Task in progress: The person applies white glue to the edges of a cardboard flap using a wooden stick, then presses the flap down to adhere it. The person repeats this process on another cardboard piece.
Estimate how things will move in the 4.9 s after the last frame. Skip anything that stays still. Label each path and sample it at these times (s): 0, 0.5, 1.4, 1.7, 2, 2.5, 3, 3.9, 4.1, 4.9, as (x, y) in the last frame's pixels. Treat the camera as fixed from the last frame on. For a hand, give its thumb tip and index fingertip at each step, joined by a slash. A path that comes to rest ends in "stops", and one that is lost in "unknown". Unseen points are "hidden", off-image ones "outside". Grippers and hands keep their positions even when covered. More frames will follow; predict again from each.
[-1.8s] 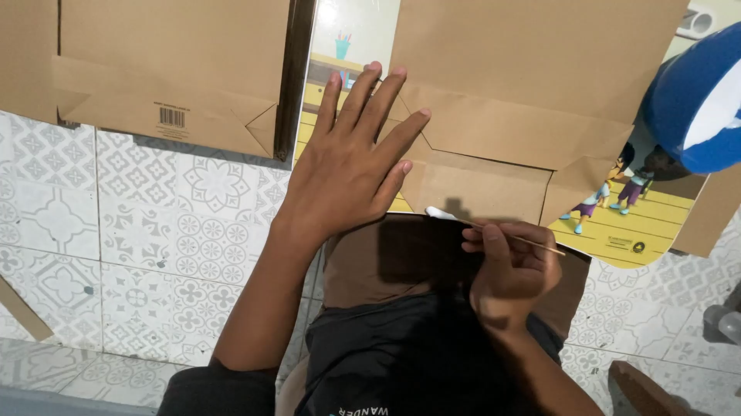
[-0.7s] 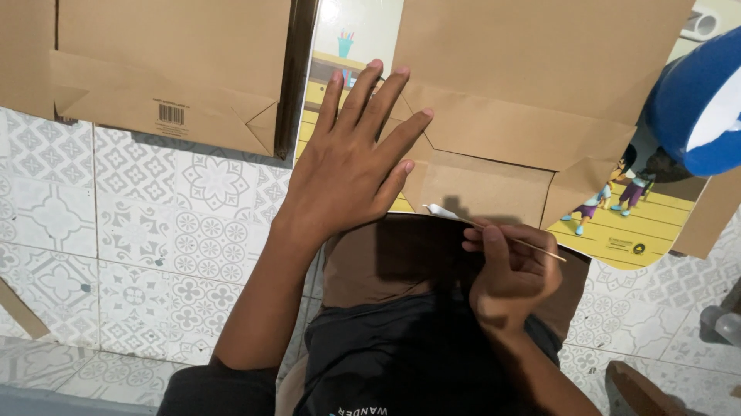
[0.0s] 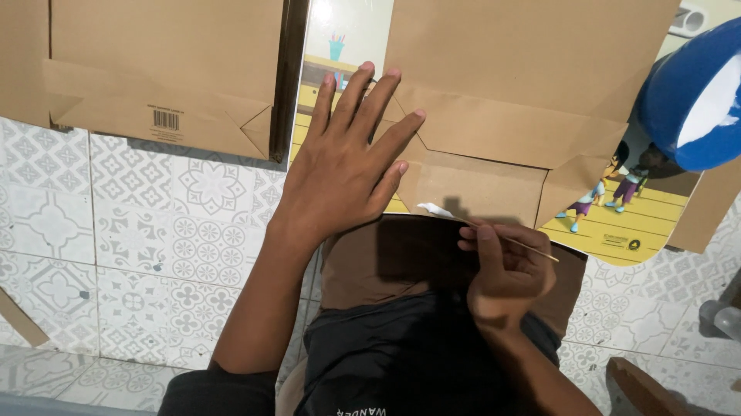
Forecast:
wooden glue stick with white tip: (492, 232) (500, 235) (499, 238) (525, 245) (513, 243) (516, 245) (530, 251) (561, 261) (544, 262) (560, 271)
left hand: (401, 161)/(417, 112) (403, 161)/(420, 112) (402, 160)/(421, 111) (403, 161)/(421, 112) (404, 160)/(422, 112) (404, 158)/(422, 112) (404, 160)/(420, 114) (404, 160)/(421, 113) (407, 160)/(424, 112) (426, 146)/(446, 102)
right hand: (488, 229)/(499, 227) (497, 230)/(508, 229) (492, 234)/(502, 232) (518, 239)/(528, 238) (505, 236)/(516, 233) (509, 240)/(519, 236) (524, 243)/(531, 240) (555, 251)/(572, 252) (537, 253)/(552, 251) (549, 258)/(566, 260)

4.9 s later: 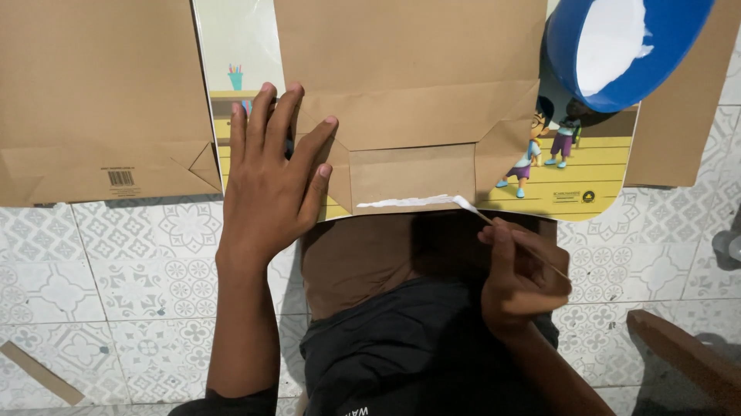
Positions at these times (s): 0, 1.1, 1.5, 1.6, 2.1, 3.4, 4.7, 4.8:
wooden glue stick with white tip: (514, 239) (492, 249) (477, 252) (481, 249) (496, 247) (481, 260) (422, 235) (416, 235)
left hand: (334, 152)/(340, 106) (326, 161)/(330, 121) (326, 161)/(329, 119) (325, 162)/(329, 120) (327, 161)/(330, 121) (325, 161)/(329, 121) (319, 165)/(325, 122) (318, 166)/(324, 123)
right hand: (502, 229)/(517, 226) (479, 237)/(496, 240) (463, 241)/(482, 241) (469, 237)/(485, 235) (483, 237)/(496, 234) (467, 247)/(485, 251) (412, 234)/(419, 226) (403, 234)/(412, 223)

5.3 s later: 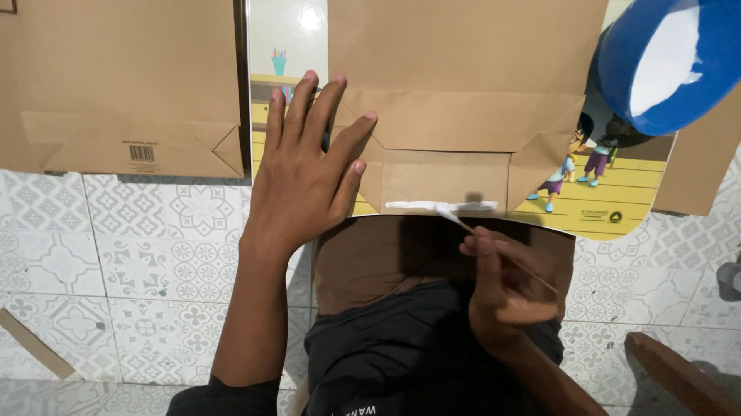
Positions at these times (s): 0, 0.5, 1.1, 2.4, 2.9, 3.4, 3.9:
wooden glue stick with white tip: (497, 247) (463, 242) (517, 247) (533, 252) (734, 247) outside (707, 143)
left hand: (359, 158)/(370, 118) (362, 160)/(370, 118) (360, 159)/(370, 117) (363, 157)/(369, 114) (363, 130)/(374, 69) (509, 240)/(527, 158) (508, 215)/(523, 141)
right hand: (485, 240)/(492, 236) (450, 237)/(463, 230) (507, 237)/(511, 234) (524, 244)/(541, 241) (740, 251)/outside (738, 154)/outside (692, 129)/(704, 128)

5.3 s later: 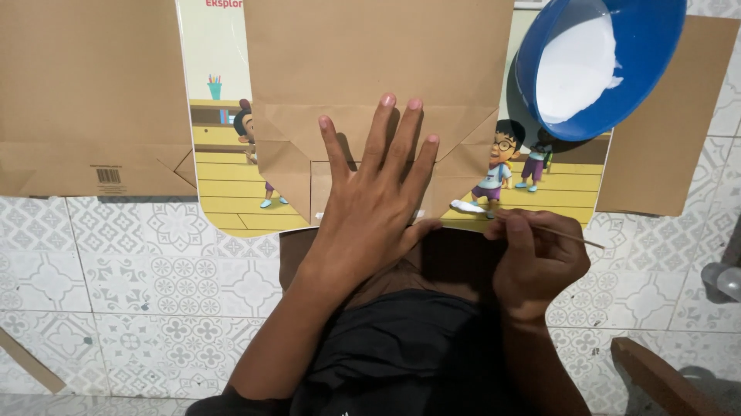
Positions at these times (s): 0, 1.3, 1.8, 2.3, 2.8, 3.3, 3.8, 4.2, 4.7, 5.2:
wooden glue stick with white tip: (528, 225) (510, 229) (513, 228) (511, 231) (513, 230) (514, 231) (515, 230) (527, 229) (519, 233) (516, 233)
right hand: (517, 216)/(529, 213) (495, 222)/(504, 217) (498, 219)/(507, 216) (496, 220)/(507, 216) (500, 221)/(511, 218) (499, 220)/(513, 217) (500, 218)/(514, 216) (517, 217)/(530, 217) (507, 220)/(523, 217) (503, 220)/(520, 217)

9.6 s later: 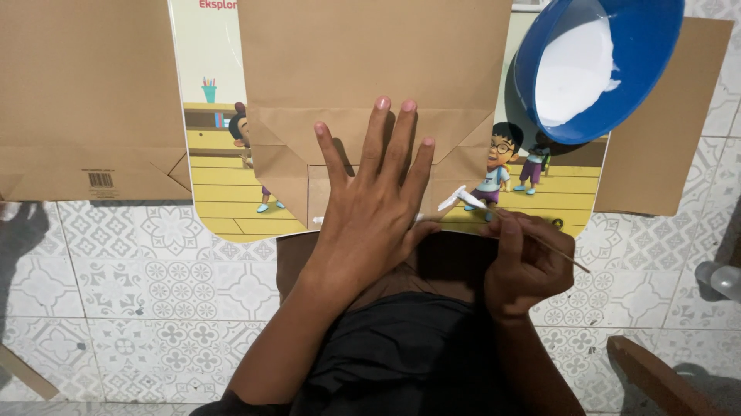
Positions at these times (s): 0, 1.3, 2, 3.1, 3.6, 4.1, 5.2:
wooden glue stick with white tip: (524, 232) (625, 142) (679, 155) (344, 193) (337, 190) stops
left hand: (436, 229)/(428, 143) (435, 227)/(432, 139) (298, 178)/(267, 112) (269, 189)/(257, 138) (264, 184)/(255, 140) (263, 185)/(253, 139) (266, 184)/(249, 139)
right hand: (514, 218)/(527, 217) (600, 126)/(620, 130) (681, 175)/(666, 182) (330, 189)/(337, 183) stops

